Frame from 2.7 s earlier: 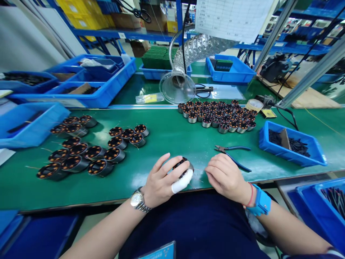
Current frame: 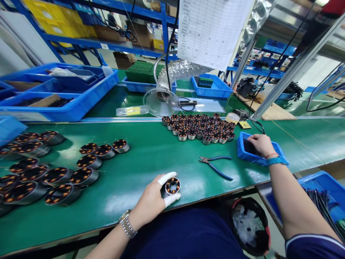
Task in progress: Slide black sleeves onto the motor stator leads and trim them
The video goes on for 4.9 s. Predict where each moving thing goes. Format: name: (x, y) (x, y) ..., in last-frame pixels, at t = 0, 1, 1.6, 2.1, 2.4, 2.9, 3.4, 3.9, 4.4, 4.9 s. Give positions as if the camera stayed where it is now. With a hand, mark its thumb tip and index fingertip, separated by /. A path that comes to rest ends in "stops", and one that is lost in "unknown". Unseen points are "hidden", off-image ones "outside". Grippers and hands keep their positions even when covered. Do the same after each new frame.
motor stator with copper windings: (172, 187) (173, 188) (174, 188) (174, 188) (174, 188) (174, 187) (173, 187) (174, 188) (172, 197) (171, 187)
thin black sleeve: hidden (181, 170) (180, 175) (180, 175) (180, 175) (180, 174) (179, 177) hidden hidden hidden
left hand: (178, 193)/(177, 174) (181, 196)/(182, 175) (180, 196)/(181, 177) (181, 197)/(181, 175) (181, 196)/(181, 176) (181, 196)/(181, 175) (181, 196)/(176, 173) (178, 195)/(177, 178) (176, 210)/(179, 186) (177, 196)/(180, 180)
right hand: (249, 138)/(248, 140) (182, 165)/(182, 170) (179, 176)/(179, 175) (181, 175)/(180, 175) (181, 174)/(179, 175) (182, 174)/(179, 177) (178, 174)/(178, 180) (178, 173)/(184, 180) (183, 187)/(181, 190) (181, 182)/(178, 187)

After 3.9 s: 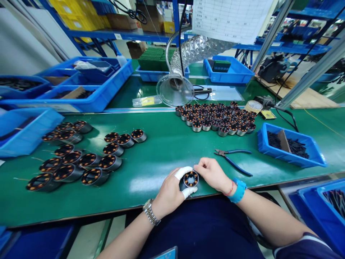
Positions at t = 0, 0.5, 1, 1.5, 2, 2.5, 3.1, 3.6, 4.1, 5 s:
motor stator with copper windings: (190, 180) (189, 190) (187, 179) (188, 174) (189, 173) stops
left hand: (194, 188)/(192, 170) (193, 204)/(195, 180) (193, 189)/(196, 173) (188, 182)/(191, 162) (179, 170)/(180, 173) (172, 167)/(173, 162) (161, 157)/(160, 158) (183, 177)/(184, 175) (162, 163)/(165, 162) (188, 174)/(181, 158)
right hand: (194, 166)/(200, 173) (200, 182)/(198, 184) (197, 175)/(194, 180) (202, 185)/(197, 171) (189, 183)/(185, 167) (187, 180)/(189, 168) (186, 179)/(192, 170) (189, 180)/(190, 169) (189, 179)/(192, 172) (189, 181)/(195, 167)

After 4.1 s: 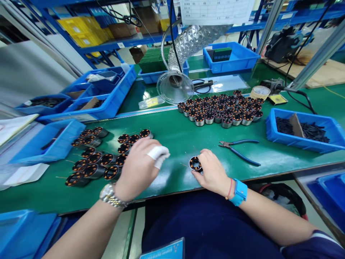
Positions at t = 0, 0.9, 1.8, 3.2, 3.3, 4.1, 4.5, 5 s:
blue-handled wire cutters: (236, 148) (236, 148) (232, 148) (214, 153) (213, 152) (203, 156) (202, 156) (209, 150)
left hand: (166, 157)/(169, 156) (193, 167)/(185, 152) (200, 167)/(198, 148) (203, 150)/(202, 152) (203, 151)/(202, 150) (194, 153)/(194, 153) (194, 153)/(193, 153) (195, 158)/(192, 151)
right hand: (194, 171)/(196, 165) (194, 173)/(199, 160) (231, 157)/(232, 143) (218, 160)/(217, 148) (219, 159)/(218, 146) (210, 162)/(210, 148) (211, 162)/(210, 149) (217, 157)/(217, 144)

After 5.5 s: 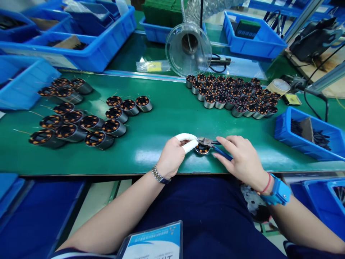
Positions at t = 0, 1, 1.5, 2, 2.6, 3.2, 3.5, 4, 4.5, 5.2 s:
motor stator with copper windings: (202, 148) (202, 148) (203, 146) (229, 110) stops
motor stator with copper windings: (144, 104) (144, 104) (144, 104) (144, 104) (167, 114) (188, 150) (194, 157) stops
blue-handled wire cutters: (213, 147) (242, 141) (247, 143) stops
left hand: (200, 142)/(199, 141) (193, 155)/(189, 138) (184, 150)/(181, 139) (181, 142)/(180, 129) (170, 127)/(168, 119) (195, 157)/(189, 140) (199, 164)/(197, 146) (200, 166)/(202, 145) stops
right hand: (216, 155)/(217, 139) (241, 147)/(246, 135) (205, 152)/(205, 148) (226, 112)/(231, 111) (293, 123)/(288, 125) (293, 119)/(291, 125) (305, 116)/(299, 116) (211, 139)/(208, 137) (207, 140)/(204, 138) (206, 140)/(203, 141)

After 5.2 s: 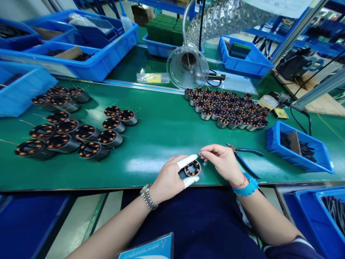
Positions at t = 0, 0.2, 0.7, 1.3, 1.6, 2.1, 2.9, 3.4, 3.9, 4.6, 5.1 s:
motor stator with copper windings: (191, 169) (191, 169) (191, 169) (191, 169) (190, 169) (191, 169) (191, 177) (189, 169) (189, 166) (193, 166) (194, 165)
left hand: (197, 177)/(198, 158) (197, 178)/(198, 158) (196, 177)/(198, 158) (197, 177)/(198, 158) (196, 178)/(197, 156) (196, 177)/(193, 154) (196, 192)/(198, 169) (195, 180)/(198, 163) (181, 173)/(184, 156) (177, 152)/(176, 146) (186, 160)/(185, 162)
right hand: (202, 153)/(199, 153) (200, 154)/(199, 158) (202, 156)/(196, 157) (202, 156)/(197, 158) (200, 160)/(195, 160) (195, 157)/(195, 161) (205, 169)/(204, 173) (200, 171)/(195, 172) (204, 175)/(199, 158) (188, 175)/(195, 162) (188, 175)/(191, 160)

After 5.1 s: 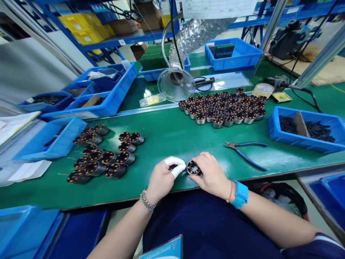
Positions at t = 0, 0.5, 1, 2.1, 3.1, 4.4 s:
left hand: (184, 165)/(184, 167) (188, 172)/(188, 172) (183, 167)/(181, 167) (196, 173)/(192, 160) (196, 177)/(196, 159) (195, 176)/(197, 161)
right hand: (189, 178)/(191, 164) (193, 179)/(193, 161) (191, 177)/(193, 167) (198, 167)/(196, 158) (201, 153)/(201, 157) (189, 154)/(193, 156)

